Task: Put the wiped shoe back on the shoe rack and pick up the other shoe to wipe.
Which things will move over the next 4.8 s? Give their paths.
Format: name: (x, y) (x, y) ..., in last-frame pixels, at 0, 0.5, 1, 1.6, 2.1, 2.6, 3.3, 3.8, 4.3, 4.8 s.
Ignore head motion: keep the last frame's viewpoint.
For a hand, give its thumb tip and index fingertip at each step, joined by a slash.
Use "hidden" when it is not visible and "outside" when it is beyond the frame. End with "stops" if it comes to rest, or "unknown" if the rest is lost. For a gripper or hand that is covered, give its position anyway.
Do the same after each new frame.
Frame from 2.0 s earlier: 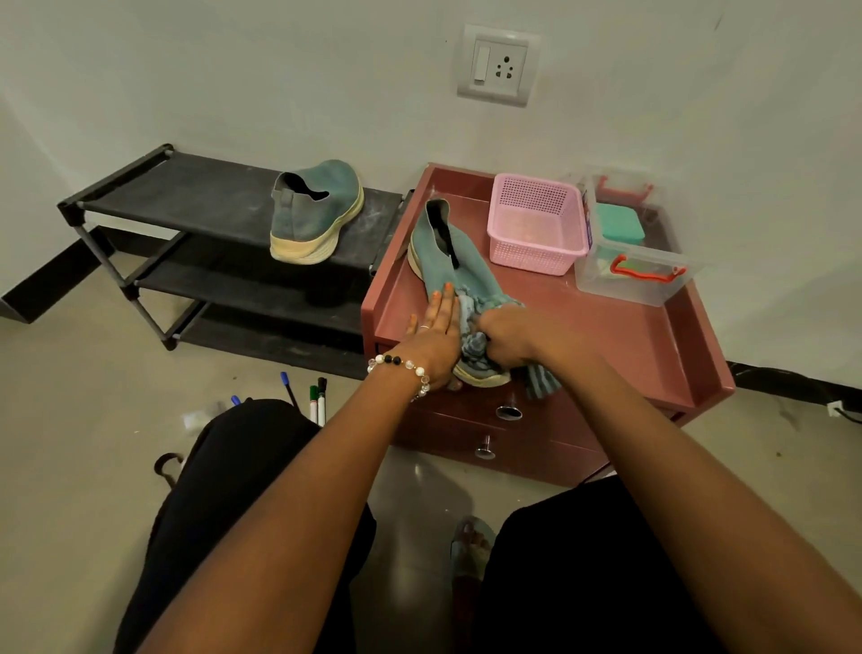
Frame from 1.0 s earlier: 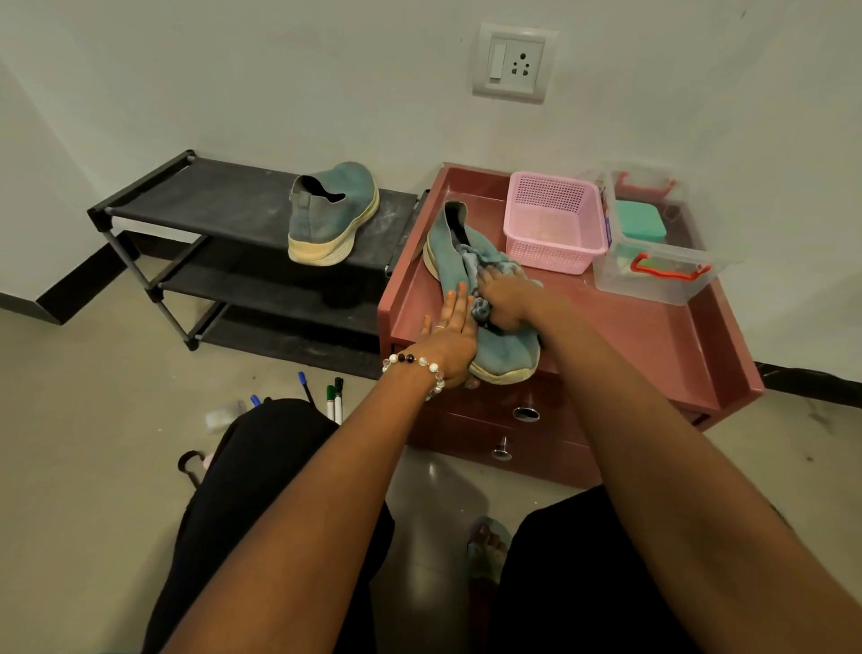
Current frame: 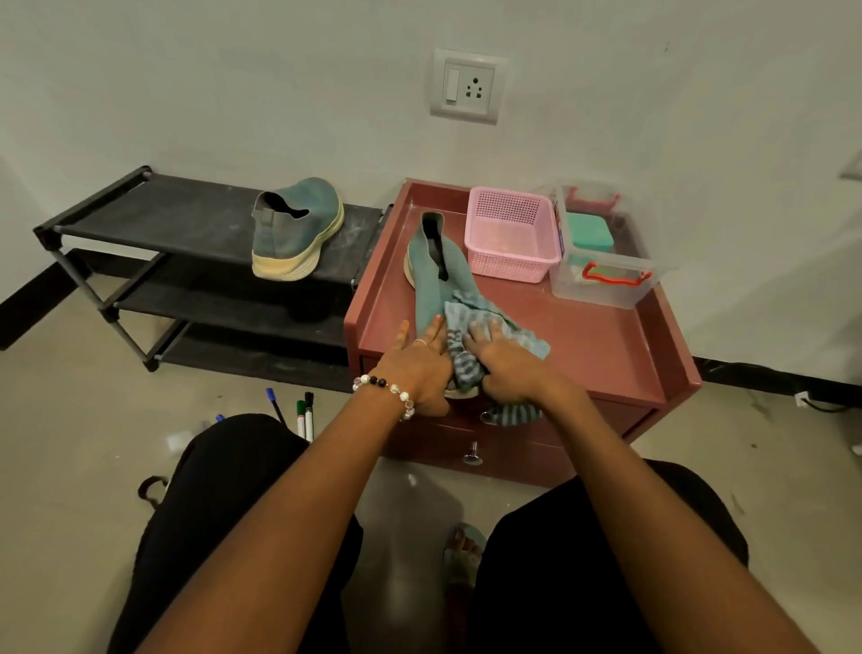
teal slip-on shoe: (443, 294) (441, 301) (450, 300) (438, 297) (440, 299) (443, 316) (463, 335) (451, 333) (458, 318) (504, 305)
blue striped cloth: (488, 345) (469, 310) (487, 399) (472, 333) (467, 313) (507, 364) (544, 298) (552, 294) (483, 350) (486, 345)
left hand: (440, 401)/(461, 338) (466, 411)/(447, 328) (428, 390)/(451, 324) (468, 409)/(455, 332) (468, 413)/(450, 330) (435, 431)/(443, 341) (420, 421)/(466, 354) (382, 383)/(426, 336) (412, 382)/(445, 331) (409, 355)/(423, 305)
right hand: (486, 371)/(467, 328) (478, 331)/(465, 293) (482, 393)/(466, 368) (478, 355)/(464, 312) (476, 343)/(464, 297) (515, 348)/(508, 355) (585, 300)/(570, 280) (586, 301)/(570, 280) (492, 354)/(477, 334) (457, 376)/(466, 326)

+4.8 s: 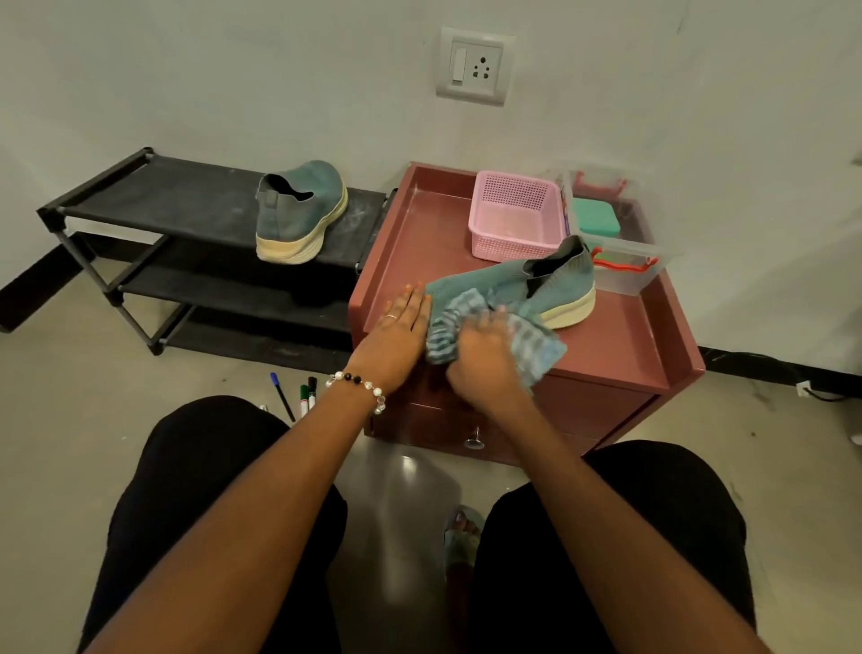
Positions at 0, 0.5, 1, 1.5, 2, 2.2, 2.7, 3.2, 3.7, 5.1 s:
teal slip-on shoe: (509, 290) (500, 293) (499, 297) (507, 287) (506, 289) (506, 287) (505, 288) (504, 288) (489, 301) (485, 299)
blue striped cloth: (490, 329) (508, 325) (510, 321) (470, 336) (484, 328) (471, 339) (471, 334) (493, 331) (562, 291) (529, 306)
left hand: (414, 339)/(428, 289) (400, 353)/(424, 289) (401, 362)/(418, 288) (390, 360)/(416, 288) (393, 363)/(416, 286) (387, 364)/(414, 286) (395, 358)/(417, 288) (395, 350)/(418, 288) (384, 354)/(409, 285) (371, 373)/(401, 297)
right hand: (461, 360)/(471, 311) (491, 340)/(507, 306) (517, 335)/(506, 296) (478, 347)/(451, 316) (452, 342)/(458, 321) (479, 347)/(447, 317) (453, 354)/(444, 333) (464, 336)/(455, 324) (539, 299)/(530, 268) (514, 336)/(512, 313)

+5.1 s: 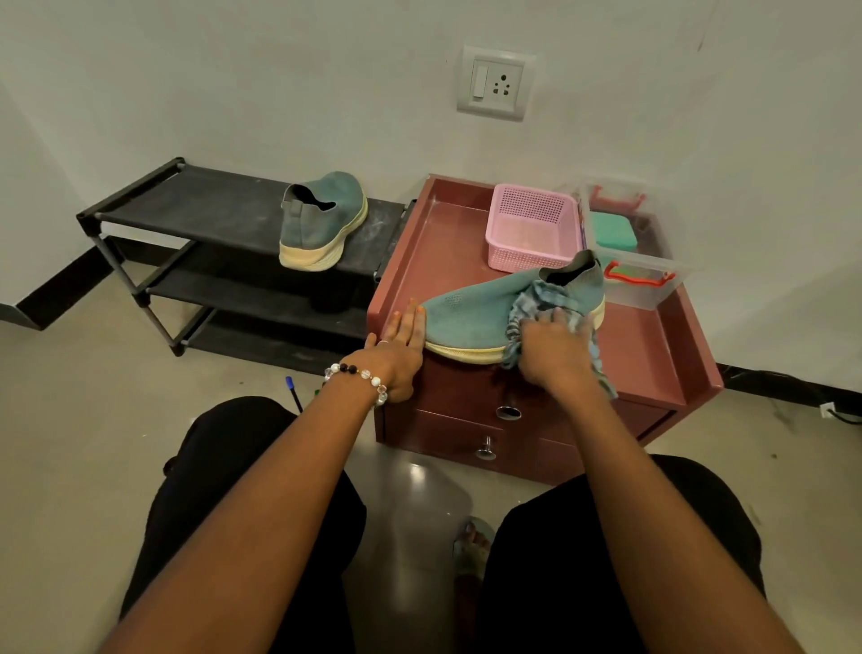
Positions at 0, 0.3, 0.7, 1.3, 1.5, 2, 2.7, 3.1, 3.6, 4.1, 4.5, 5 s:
teal slip-on shoe: (501, 310) (517, 302) (506, 311) (503, 312) (505, 312) (495, 315) (506, 311) stops
blue striped cloth: (544, 318) (473, 343) (545, 319) (547, 337) (560, 323) (569, 309) (560, 336) (531, 349) (545, 338) (574, 326) (556, 334) (596, 313)
left hand: (388, 380)/(418, 307) (387, 385)/(414, 313) (383, 377)/(418, 308) (386, 381)/(416, 309) (392, 383)/(417, 308) (427, 341)/(437, 288) (459, 368)/(490, 318) (464, 369)/(491, 316) (467, 368)/(491, 313) (467, 369)/(491, 313) (471, 369)/(491, 311) (492, 365)/(513, 317)
right hand: (529, 347)/(527, 324) (444, 368)/(430, 317) (550, 343)/(531, 320) (556, 347)/(524, 325) (524, 352)/(526, 338) (598, 302)/(587, 269) (565, 340)/(534, 313) (542, 344)/(521, 330) (549, 333)/(543, 335) (550, 331)/(545, 325) (567, 314)/(546, 299) (559, 326)/(578, 300)

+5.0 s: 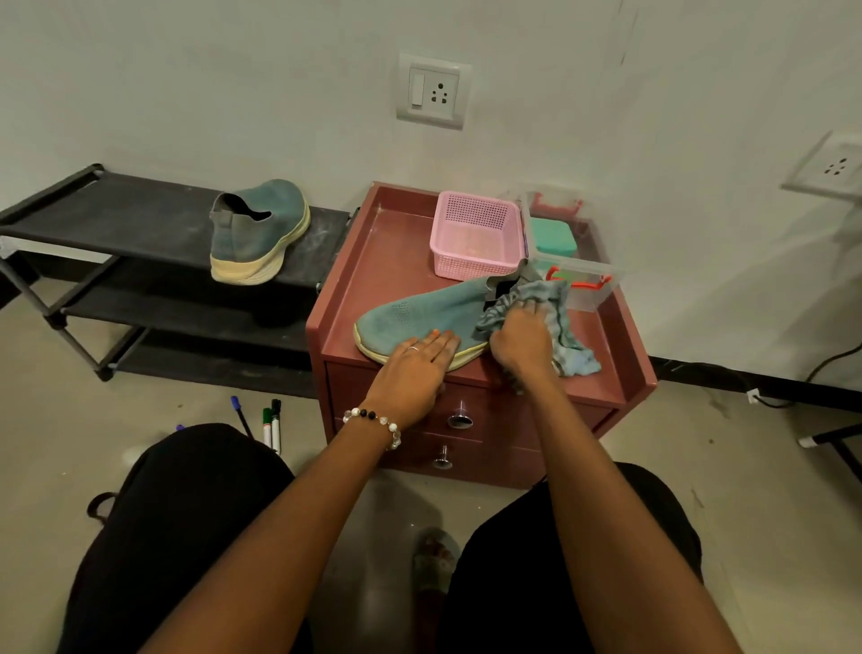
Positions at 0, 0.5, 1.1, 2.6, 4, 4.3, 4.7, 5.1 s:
blue striped cloth: (539, 318) (523, 318) (587, 320) (482, 361) (580, 301) (529, 320) (515, 338) (545, 320)
left hand: (439, 375)/(458, 325) (432, 356)/(457, 325) (405, 370)/(431, 341) (425, 364)/(444, 326) stops
right hand: (504, 332)/(522, 306) (490, 336)/(492, 329) (579, 298)/(590, 280) (493, 345)/(485, 344) (612, 304)/(616, 277) (517, 335)/(537, 295) (524, 320)/(501, 311) (527, 337)/(536, 310)

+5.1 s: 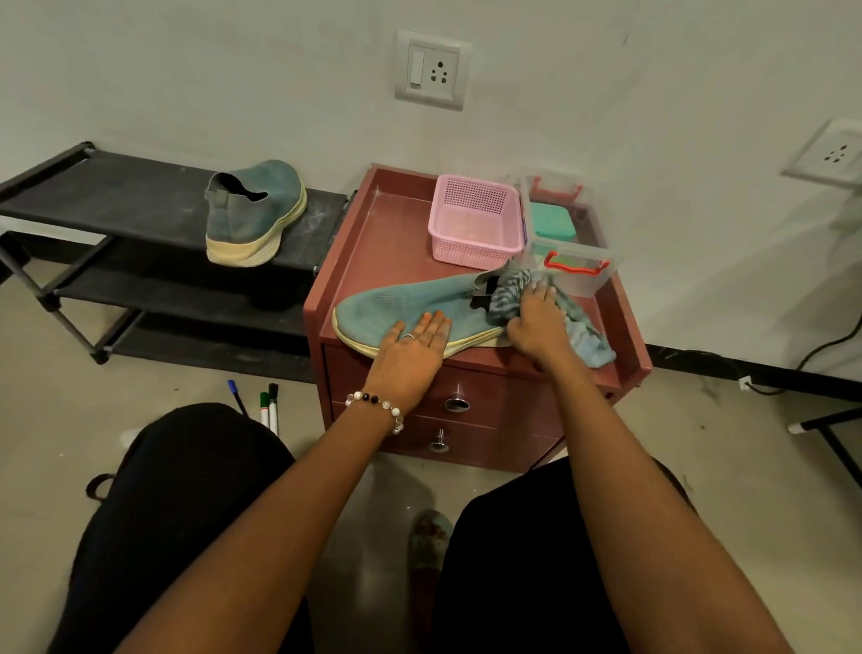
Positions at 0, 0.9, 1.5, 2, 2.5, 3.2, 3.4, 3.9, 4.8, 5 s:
teal slip-on shoe: (436, 307) (437, 303) (439, 308) (453, 296) (493, 290) (432, 302) (448, 299) (439, 299) (502, 292) (453, 302)
blue striped cloth: (541, 305) (512, 327) (521, 322) (540, 293) (427, 312) (466, 317) (501, 292) (471, 314) (438, 312) (513, 315)
left hand: (424, 349)/(445, 307) (422, 346)/(444, 308) (408, 346)/(441, 307) (357, 342)/(380, 305) (391, 330)/(383, 265) (419, 353)/(380, 273) (421, 352)/(378, 270) (421, 355)/(379, 270) (405, 352)/(385, 282) (397, 336)/(400, 291)
right hand: (523, 321)/(533, 294) (470, 336)/(470, 330) (542, 304)/(519, 282) (567, 289)/(566, 262) (430, 349)/(396, 287) (489, 326)/(458, 266) (501, 321)/(504, 256) (480, 311)/(457, 269) (446, 335)/(412, 293) (523, 292)/(511, 265)

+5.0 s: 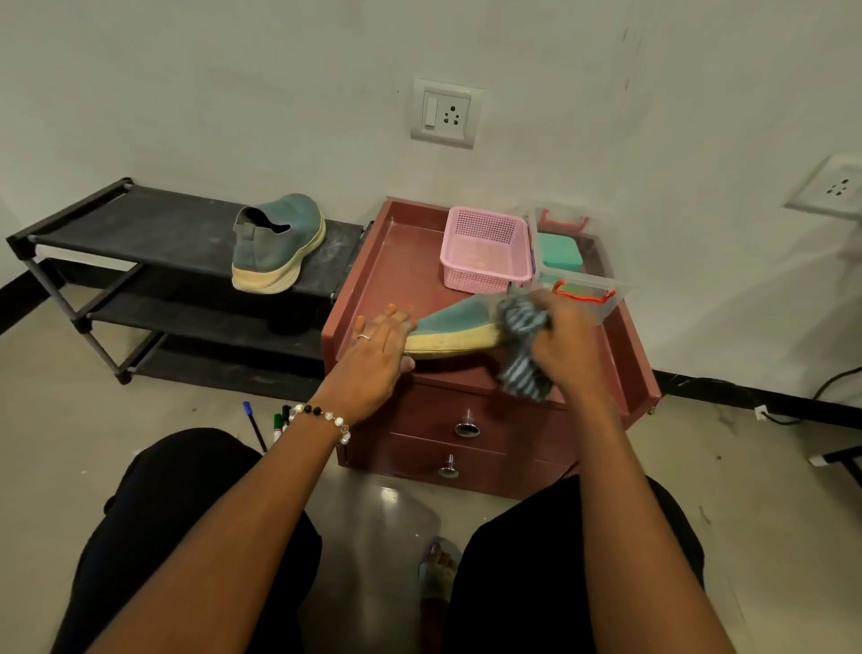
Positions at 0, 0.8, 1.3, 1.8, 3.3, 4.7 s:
teal slip-on shoe: (465, 329) (461, 348) (429, 346) (423, 336) (438, 342) (431, 319)
blue striped cloth: (523, 342) (556, 351) (506, 398) (527, 361) (523, 356) (527, 340)
left hand: (410, 362)/(414, 318) (436, 385)/(451, 357) (494, 368)/(467, 363) (447, 394)/(453, 352) (399, 311)/(404, 285) (375, 369)/(413, 310)
right hand: (532, 321)/(520, 294) (583, 330)/(563, 302) (498, 375)/(474, 369) (550, 336)/(528, 323) (523, 346)/(503, 303) (536, 328)/(540, 290)

